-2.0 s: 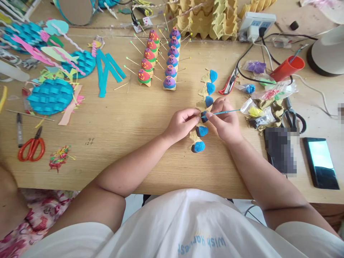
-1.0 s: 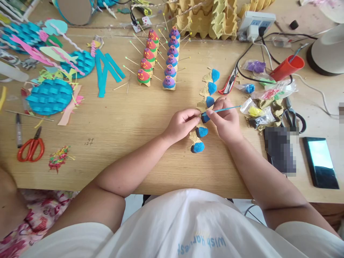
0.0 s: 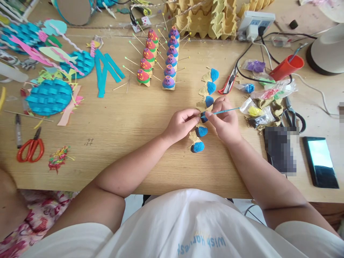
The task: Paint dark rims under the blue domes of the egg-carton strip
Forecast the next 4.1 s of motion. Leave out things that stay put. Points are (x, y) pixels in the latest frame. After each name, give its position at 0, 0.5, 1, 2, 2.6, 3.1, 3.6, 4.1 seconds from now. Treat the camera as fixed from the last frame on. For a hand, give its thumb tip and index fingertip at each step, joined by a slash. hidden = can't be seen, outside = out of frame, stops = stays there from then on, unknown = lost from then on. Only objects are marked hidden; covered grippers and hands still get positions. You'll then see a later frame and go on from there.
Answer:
egg-carton strip with blue domes: (205, 109) (203, 109) (203, 105) (203, 98) (203, 99) (203, 101) stops
left hand: (202, 118)/(200, 121) (201, 117)/(199, 120) (202, 113)/(200, 116) (198, 108)/(198, 105) (196, 108)/(197, 105) (193, 104)/(197, 99) (195, 106)/(196, 105) (194, 106)/(197, 106)
right hand: (205, 113)/(212, 115) (204, 114)/(211, 115) (205, 115)/(210, 114) (208, 113)/(212, 114) (207, 113)/(213, 114) (208, 111)/(214, 113) (211, 112)/(216, 113) (214, 111)/(219, 113)

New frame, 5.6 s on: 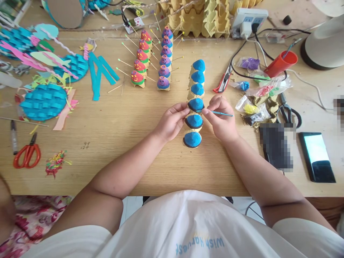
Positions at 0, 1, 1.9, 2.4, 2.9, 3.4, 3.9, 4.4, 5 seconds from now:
left hand: (190, 107)/(190, 105) (196, 111)/(194, 113) (197, 113)/(196, 112) (193, 106)/(191, 104) (193, 107)/(194, 105) (192, 106)/(191, 110) stops
right hand: (202, 110)/(209, 113) (200, 113)/(208, 116) (203, 108)/(210, 114) (213, 97)/(205, 107) (207, 105)/(204, 111) (205, 107)/(201, 113) stops

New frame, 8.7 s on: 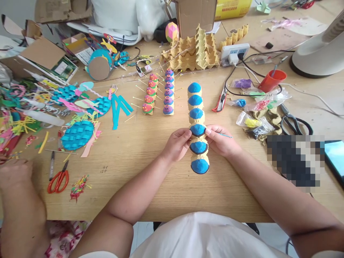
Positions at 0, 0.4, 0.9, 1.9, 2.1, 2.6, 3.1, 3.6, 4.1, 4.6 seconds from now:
egg-carton strip with blue domes: (197, 125) (198, 126) (198, 123) (190, 122) (189, 123) (191, 124) (192, 126) stops
thin blue paintbrush: (220, 134) (221, 134) (222, 133) (221, 129) (219, 134) (213, 129) (212, 131) (209, 131) (278, 140) (296, 198)
left hand: (191, 130)/(193, 134) (192, 131)/(194, 134) (190, 129)/(194, 134) (184, 119)/(190, 123) (183, 120)/(189, 125) (186, 121)/(191, 126) (187, 123)/(192, 127) (187, 125)/(194, 125) stops
right hand: (206, 129)/(203, 133) (206, 128)/(202, 133) (207, 127)/(204, 133) (206, 121)/(203, 124) (204, 130)/(208, 131) (199, 132)/(205, 132) (196, 136)/(203, 136) (197, 135)/(205, 135) (259, 129)/(250, 115) (295, 182)/(286, 165)

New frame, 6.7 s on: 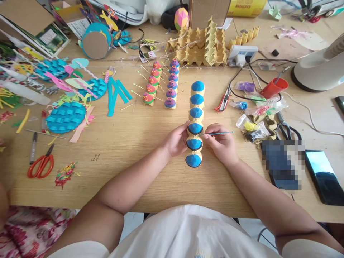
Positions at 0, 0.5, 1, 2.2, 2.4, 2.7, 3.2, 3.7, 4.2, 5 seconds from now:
thin blue paintbrush: (219, 133) (216, 129) (213, 127) (210, 128) (209, 128) (210, 129) (211, 128) (210, 128) (210, 130) (213, 133)
left hand: (189, 122)/(197, 122) (189, 122)/(196, 123) (187, 121)/(195, 123) (190, 123)/(193, 129) (190, 124)/(192, 128) (190, 123)/(192, 127) (190, 123)/(194, 125) stops

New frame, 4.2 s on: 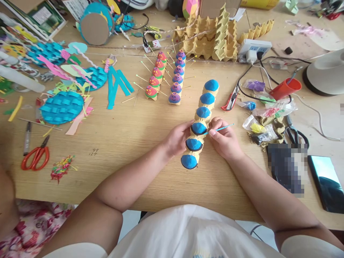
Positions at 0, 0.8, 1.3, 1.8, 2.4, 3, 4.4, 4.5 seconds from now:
thin blue paintbrush: (218, 130) (221, 134) (219, 134) (220, 135) (221, 138) (220, 137) stops
left hand: (195, 120)/(200, 124) (194, 120)/(200, 123) (194, 118)/(200, 122) (194, 118)/(200, 122) (195, 118)/(201, 122) (196, 116)/(202, 123) (204, 121)/(202, 129) (204, 122)/(202, 131)
right hand: (208, 131)/(213, 133) (205, 133)/(209, 137) (208, 132)/(209, 134) (204, 132)/(209, 136) (203, 133)/(207, 137) (206, 133)/(210, 138) stops

